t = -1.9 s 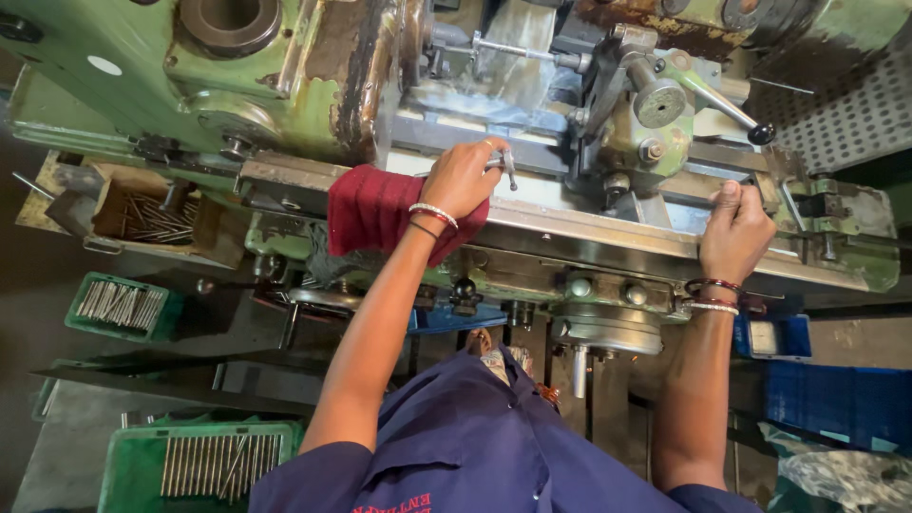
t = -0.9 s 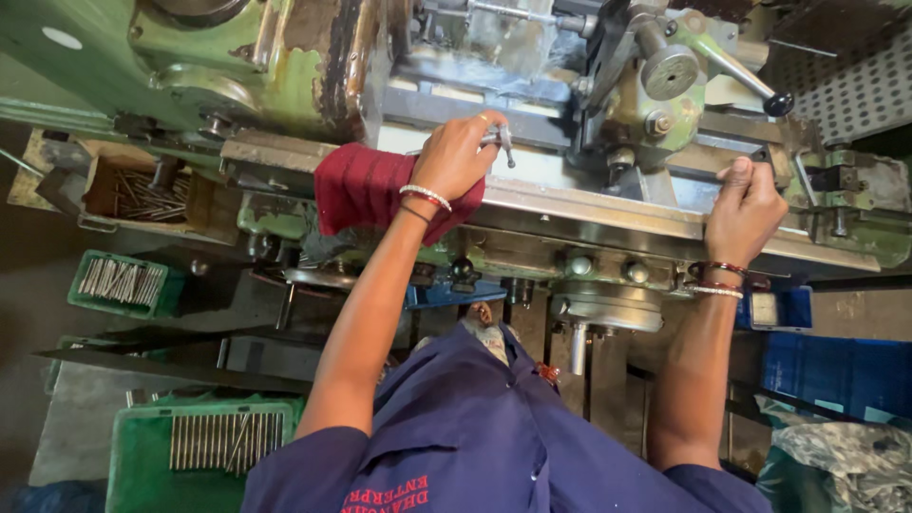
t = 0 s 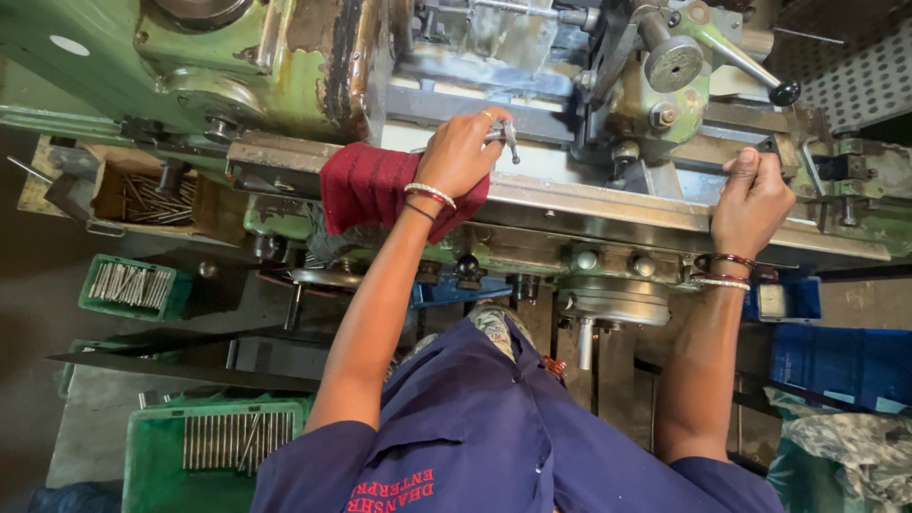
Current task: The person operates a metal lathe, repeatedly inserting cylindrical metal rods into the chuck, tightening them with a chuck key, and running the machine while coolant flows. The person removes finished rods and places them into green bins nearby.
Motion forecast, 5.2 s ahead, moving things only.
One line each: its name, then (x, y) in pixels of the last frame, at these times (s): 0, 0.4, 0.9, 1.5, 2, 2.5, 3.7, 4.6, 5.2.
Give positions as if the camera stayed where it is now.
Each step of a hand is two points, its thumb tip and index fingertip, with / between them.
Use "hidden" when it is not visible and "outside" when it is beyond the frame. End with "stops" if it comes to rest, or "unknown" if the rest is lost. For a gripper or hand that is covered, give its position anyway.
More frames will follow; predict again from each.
steel lathe dog clamp: (507, 133) (507, 133) (509, 134) (507, 126) (499, 129) (493, 180) (469, 238) (449, 238) (464, 275)
cylindrical steel rod: (418, 150) (418, 152) hidden hidden hidden (486, 183) (458, 245) (348, 295) (246, 432)
control lever with red knob: (767, 274) (767, 274) (767, 274) (755, 298) (739, 273) (771, 280) stops
left hand: (494, 143)/(506, 121) (496, 141)/(506, 119) (498, 141)/(508, 120) (500, 133)/(504, 112) (494, 133)/(497, 113) (518, 186)/(498, 157) (477, 240)/(463, 228) (353, 296)/(362, 293) (256, 422)/(236, 417)
right hand: (750, 149)/(732, 171) (749, 145)/(730, 171) (753, 151)/(734, 175) (774, 270)/(764, 272) (752, 249)/(743, 250) (581, 274)/(564, 279) (490, 235)/(482, 252) (463, 247)/(473, 241) (472, 276)/(481, 275)

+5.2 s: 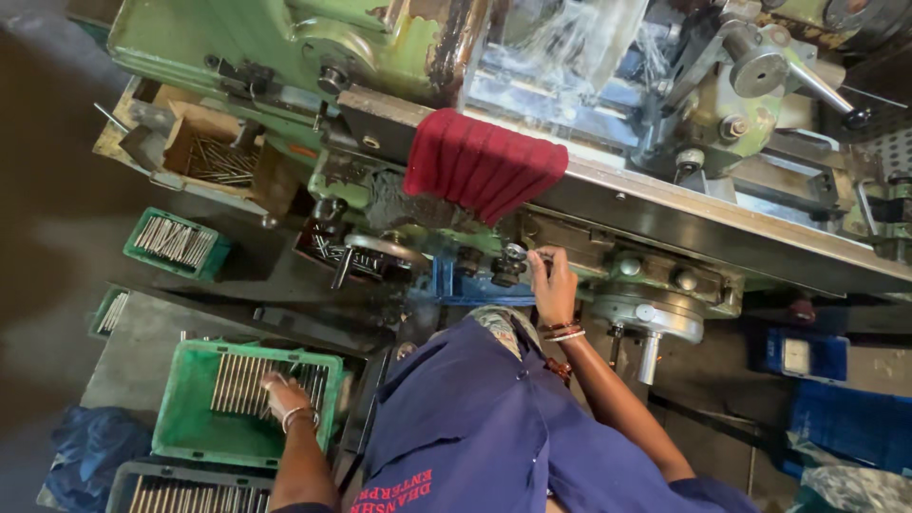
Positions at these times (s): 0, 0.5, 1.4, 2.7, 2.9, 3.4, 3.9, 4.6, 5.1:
steel lathe dog clamp: (522, 254) (514, 257) (510, 252) (525, 202) (530, 191) (535, 185) (552, 181) (543, 168) (550, 193)
cylindrical steel rod: hidden hidden hidden (466, 261) (489, 248) (509, 217) (534, 200) (513, 225) (505, 243)
left hand: (290, 375)/(272, 367) (309, 379)/(297, 372) (224, 488)/(215, 483) (489, 210)/(499, 179) (517, 197)/(528, 177) (518, 183)/(524, 167) (540, 185)/(541, 166) (535, 174)/(531, 156) (535, 193)/(539, 181)
right hand: (531, 255)/(538, 256) (524, 255)/(532, 257) (508, 258)/(515, 258) (548, 203)/(551, 204) (553, 204)/(556, 204) (556, 202)/(565, 196) (592, 195)/(571, 192) (619, 195)/(595, 202) (583, 223)/(592, 215)

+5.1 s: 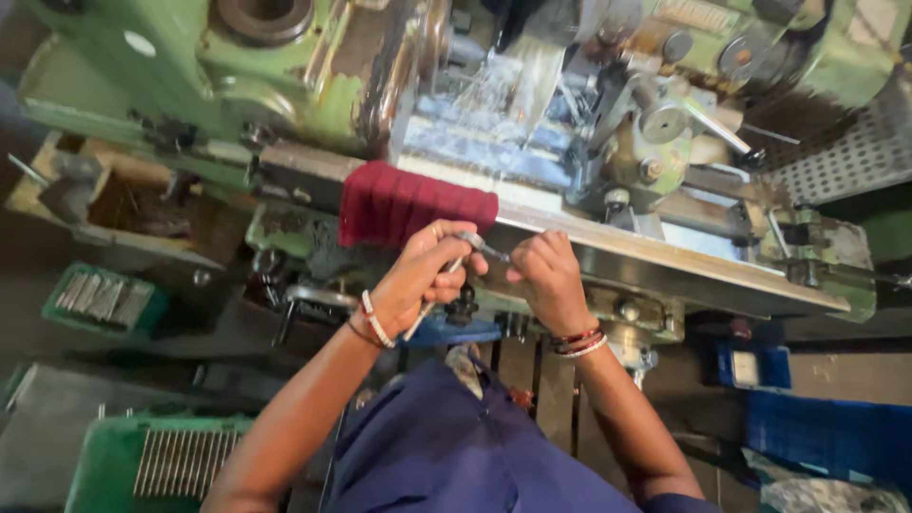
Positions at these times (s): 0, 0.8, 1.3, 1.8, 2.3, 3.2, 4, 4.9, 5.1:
steel lathe dog clamp: (476, 244) (487, 226) (501, 213) (517, 189) (526, 185) (529, 171) (473, 105) (458, 112) (455, 115)
cylindrical steel rod: (436, 295) (471, 242) (488, 226) (502, 201) (518, 193) (516, 183) (494, 151) stops
left hand: (461, 245)/(466, 232) (504, 229)/(495, 230) (521, 210)/(502, 208) (536, 187)/(520, 185) (552, 174)/(538, 171) (553, 170)/(532, 166) (485, 102)/(486, 105) (477, 105)/(479, 111) (474, 106)/(476, 110)
right hand: (511, 271)/(517, 263) (525, 239)/(534, 240) (543, 217)/(538, 227) (560, 195)/(555, 205) (577, 182)/(568, 194) (577, 176)/(570, 188) (781, 145)/(756, 171) (737, 141)/(727, 162) (735, 144)/(726, 165)

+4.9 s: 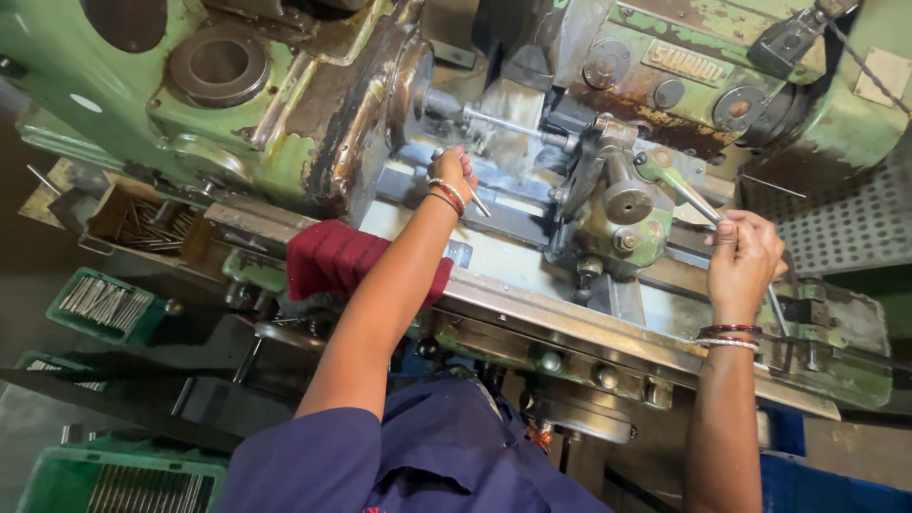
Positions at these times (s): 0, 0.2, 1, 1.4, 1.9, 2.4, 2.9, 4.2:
steel lathe dog clamp: (439, 152) (436, 154) (464, 125) (453, 134) (463, 108) stops
steel lathe dog clamp: (467, 113) (467, 113) (473, 99) (461, 117) (448, 139) (454, 142) (443, 145) (223, 278)
cylindrical steel rod: (506, 125) (506, 125) (511, 110) (495, 157) (491, 137) (506, 135) (497, 147) (228, 345)
cylindrical steel rod: (473, 197) (469, 197) (498, 140) (487, 155) (489, 126) (505, 121) stops
left hand: (458, 146)/(460, 152) (456, 147)/(458, 150) (490, 110)/(477, 116) (473, 126)/(474, 127) (467, 111)/(465, 111) (468, 109)/(468, 107) (465, 119)/(470, 114) (235, 272)/(218, 255)
right hand: (720, 220)/(710, 239) (718, 222)/(709, 242) (677, 240)/(691, 246) (689, 225)/(694, 237) (687, 222)/(695, 234) (668, 241)/(682, 247) (779, 263)/(766, 272) (759, 403)/(742, 404)

